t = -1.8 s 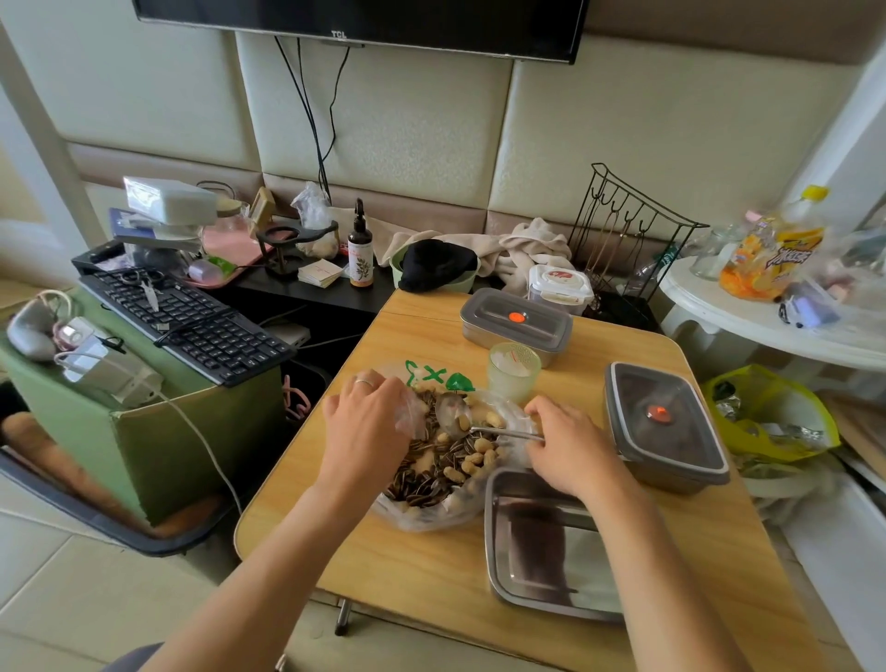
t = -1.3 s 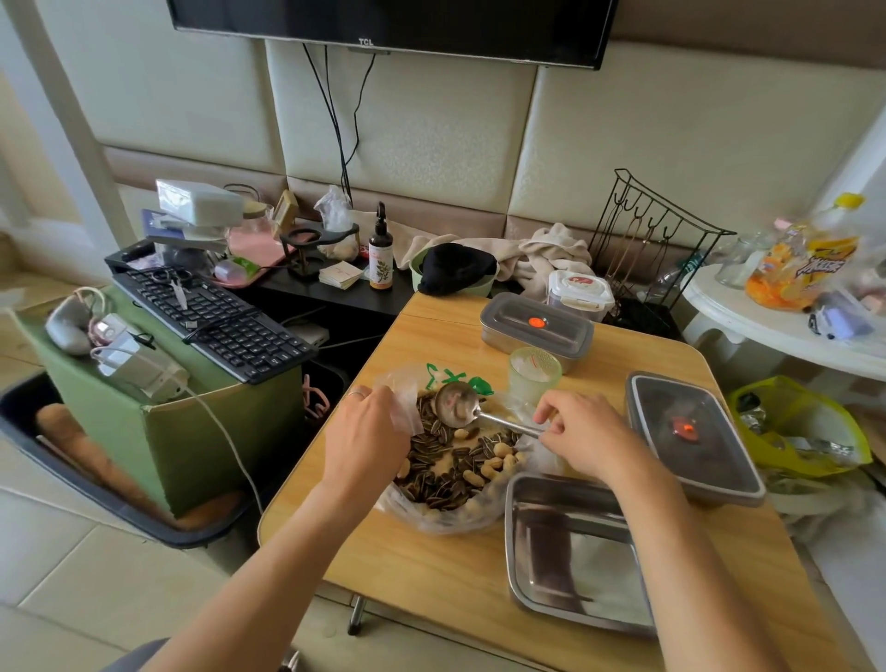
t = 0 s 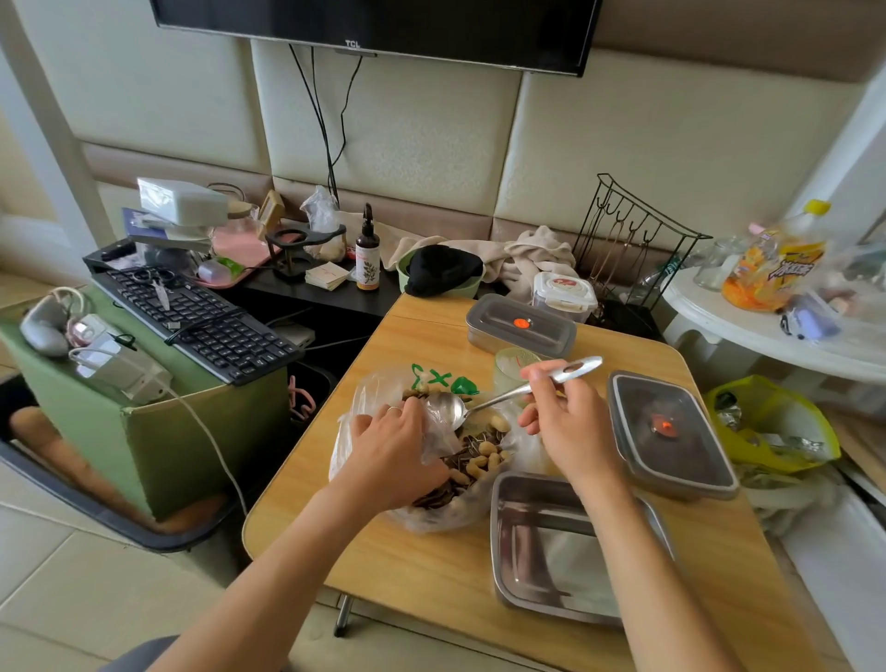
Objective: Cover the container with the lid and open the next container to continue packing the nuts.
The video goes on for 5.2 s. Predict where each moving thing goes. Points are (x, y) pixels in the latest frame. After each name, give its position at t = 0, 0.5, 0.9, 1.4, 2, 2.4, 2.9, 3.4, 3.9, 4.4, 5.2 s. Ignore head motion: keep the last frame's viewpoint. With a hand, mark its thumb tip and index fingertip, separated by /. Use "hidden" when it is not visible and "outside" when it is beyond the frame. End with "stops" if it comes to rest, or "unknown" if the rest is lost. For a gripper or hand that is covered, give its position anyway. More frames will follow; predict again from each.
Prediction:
long metal spoon: (509, 394) (502, 408) (521, 409) (556, 393) (525, 376) (509, 367) (497, 372) (508, 365) (551, 384) (478, 406) (513, 410)
small clear zip bag: (438, 430) (415, 422) (415, 422) (435, 427) (444, 426) (438, 408) (438, 408) (440, 410) (417, 402) (393, 390) (412, 411)
left hand: (442, 452)/(422, 434) (419, 434)/(405, 411) (418, 432)/(404, 409) (428, 439)/(426, 418) (461, 430)/(428, 424) (464, 411)/(431, 399) (468, 404)/(435, 395) (468, 409)/(439, 395) (437, 398)/(412, 380) (414, 381)/(389, 362) (445, 412)/(402, 374)
right hand: (535, 371)/(522, 380) (506, 367)/(502, 387) (540, 363)/(529, 396) (605, 355)/(571, 378) (556, 346)/(528, 363) (543, 349)/(521, 356) (535, 355)/(515, 370) (549, 356)/(527, 375) (579, 346)/(567, 365) (484, 381)/(485, 394) (546, 381)/(524, 399)

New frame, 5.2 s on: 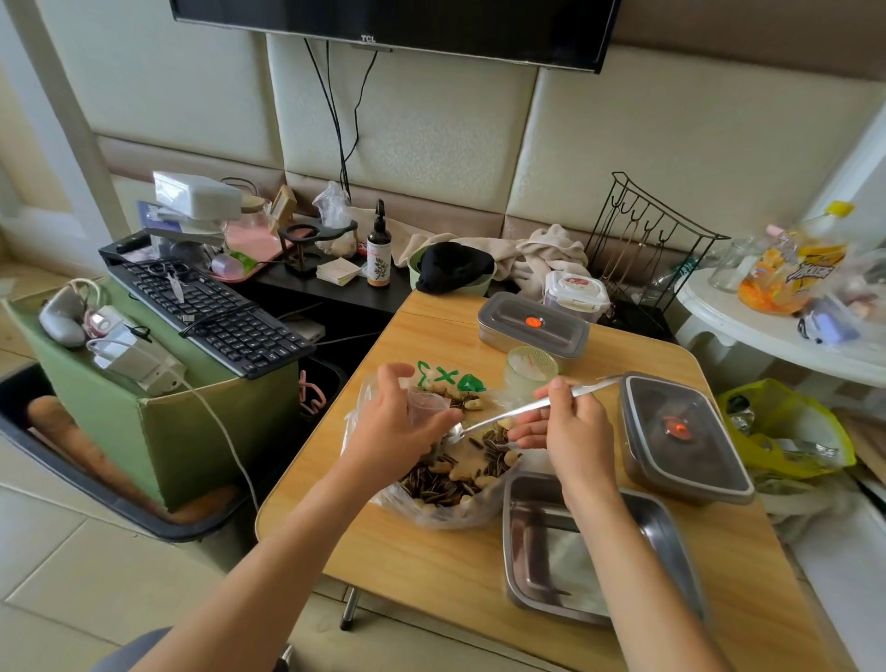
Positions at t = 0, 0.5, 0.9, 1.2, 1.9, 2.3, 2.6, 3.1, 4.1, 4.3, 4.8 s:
long metal spoon: (526, 409) (562, 378) (522, 376) (512, 383) (520, 378) (575, 375) (541, 399) (489, 400) (523, 402) (531, 404) (519, 404)
small clear zip bag: (425, 407) (448, 412) (451, 408) (449, 411) (449, 407) (424, 388) (407, 386) (387, 375) (401, 366) (407, 369) (386, 381)
left hand: (457, 410)/(415, 371) (472, 417)/(431, 368) (476, 409)/(433, 365) (478, 411)/(429, 370) (475, 398)/(450, 398) (445, 379)/(433, 384) (432, 373)/(417, 384) (411, 362)/(401, 376) (416, 346)/(424, 373) (429, 351)/(433, 376) (396, 362)/(405, 390)
right hand: (560, 380)/(537, 399) (617, 352)/(583, 368) (558, 366)/(533, 369) (553, 368)/(526, 373) (560, 377)/(529, 373) (627, 351)/(596, 367) (568, 353)/(557, 377) (484, 364)/(494, 364) (544, 362)/(538, 390) (554, 362)/(547, 389) (544, 365)/(540, 393)

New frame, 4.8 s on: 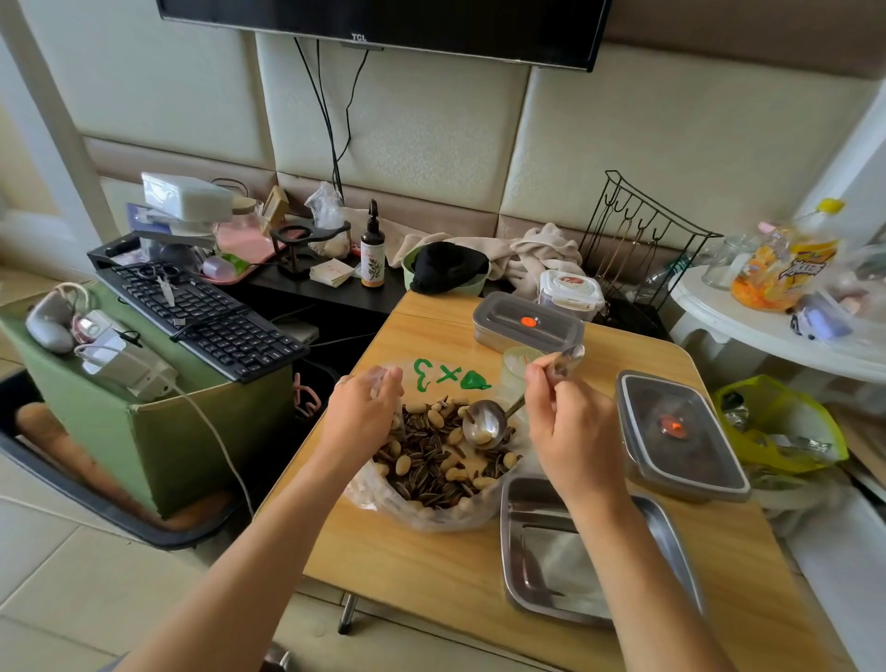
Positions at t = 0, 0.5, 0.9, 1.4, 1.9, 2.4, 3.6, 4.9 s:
long metal spoon: (515, 406) (481, 395) (484, 407) (517, 416) (572, 386) (563, 381) (552, 381) (540, 376)
small clear zip bag: (381, 384) (398, 392) (399, 394) (401, 395) (444, 415) (455, 422) (452, 425) (452, 415)
left hand: (391, 364)/(401, 392) (422, 389)/(394, 380) (424, 396)/(401, 399) (421, 394)/(400, 396) (462, 415)/(444, 407) (478, 423)/(447, 424) (478, 419)/(450, 421) (472, 414)/(450, 411)
right hand: (540, 366)/(537, 394) (497, 374)/(494, 381) (510, 374)/(497, 390) (555, 377)/(531, 401) (632, 352)/(597, 372) (623, 349)/(586, 364) (601, 356)/(568, 365) (586, 368)/(549, 372)

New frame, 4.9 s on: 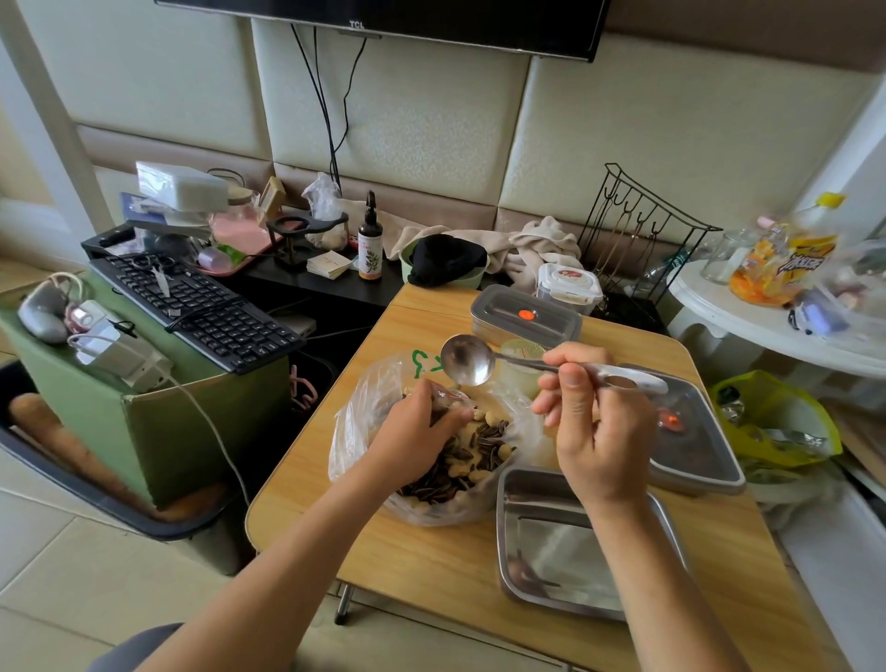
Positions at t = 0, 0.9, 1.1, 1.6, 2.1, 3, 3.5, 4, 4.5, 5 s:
long metal spoon: (537, 364) (521, 409) (513, 415) (581, 400) stops
small clear zip bag: (448, 407) (441, 403) (441, 400) (442, 410) (449, 407) (476, 408) stops
left hand: (468, 406)/(447, 403) (459, 393)/(464, 393) (469, 397)/(460, 395) (465, 423)/(429, 433) (476, 409)/(452, 403) (478, 397)/(470, 408) (473, 384)/(482, 395) (475, 378)/(480, 394) (479, 380)/(485, 388) (479, 380)/(488, 385)
right hand: (583, 359)/(547, 364) (543, 393)/(532, 429) (525, 397)/(525, 436) (508, 396)/(491, 401) (474, 401)/(464, 398) (498, 384)/(492, 405) (490, 384)/(480, 390) (491, 381)/(482, 387) (495, 384)/(487, 392) (491, 381)/(480, 386)

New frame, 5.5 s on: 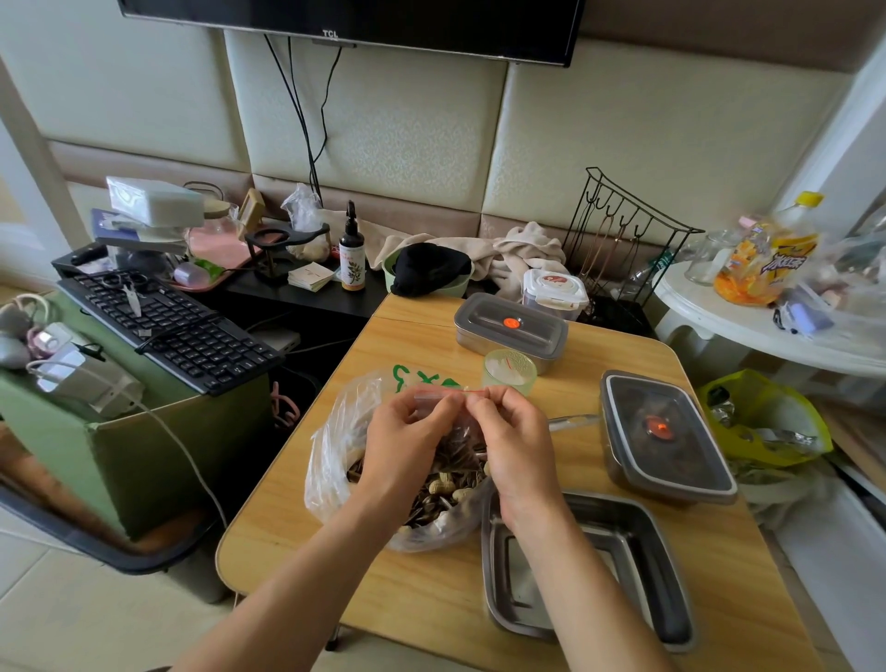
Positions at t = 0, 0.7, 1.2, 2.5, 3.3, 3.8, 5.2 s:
left hand: (457, 396)/(467, 400) (438, 390)/(446, 403) (446, 393)/(454, 406) (452, 401)/(456, 406) (451, 399)/(455, 407) (447, 400)/(455, 404) (452, 406)/(454, 413)
right hand: (471, 396)/(463, 405) (483, 396)/(480, 404) (473, 395)/(470, 401) (471, 402)/(468, 409) (467, 403)/(466, 409) (469, 408)/(468, 412) (460, 412)/(462, 420)

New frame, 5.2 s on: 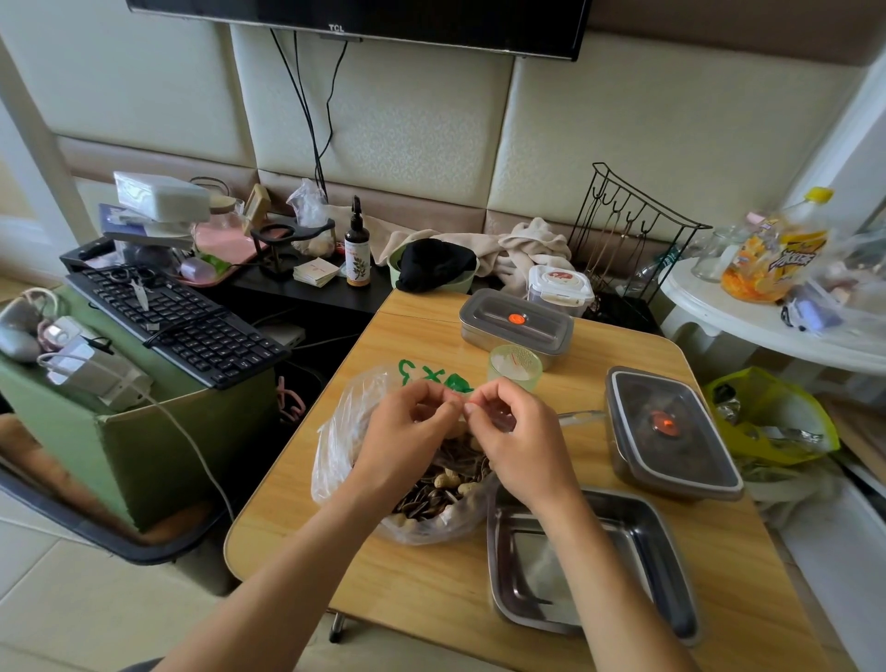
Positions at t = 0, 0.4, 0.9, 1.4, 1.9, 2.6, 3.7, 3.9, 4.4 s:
small clear zip bag: (460, 431) (460, 430) (463, 424) (465, 429) (466, 426) (461, 425) (498, 431) (500, 433) (507, 446)
left hand: (458, 400)/(460, 408) (450, 395)/(456, 403) (459, 395)/(462, 401) (463, 397)/(466, 403) (459, 396)/(461, 399) (453, 393)/(453, 396) (485, 428)/(464, 383) (488, 428)/(473, 398) (494, 442)/(504, 403)
right hand: (466, 406)/(468, 414) (465, 402)/(467, 410) (471, 402)/(472, 408) (471, 401)/(469, 409) (476, 399)/(474, 406) (476, 396)/(479, 401) (527, 411)/(548, 394) (527, 427)/(512, 421) (501, 480)/(513, 411)

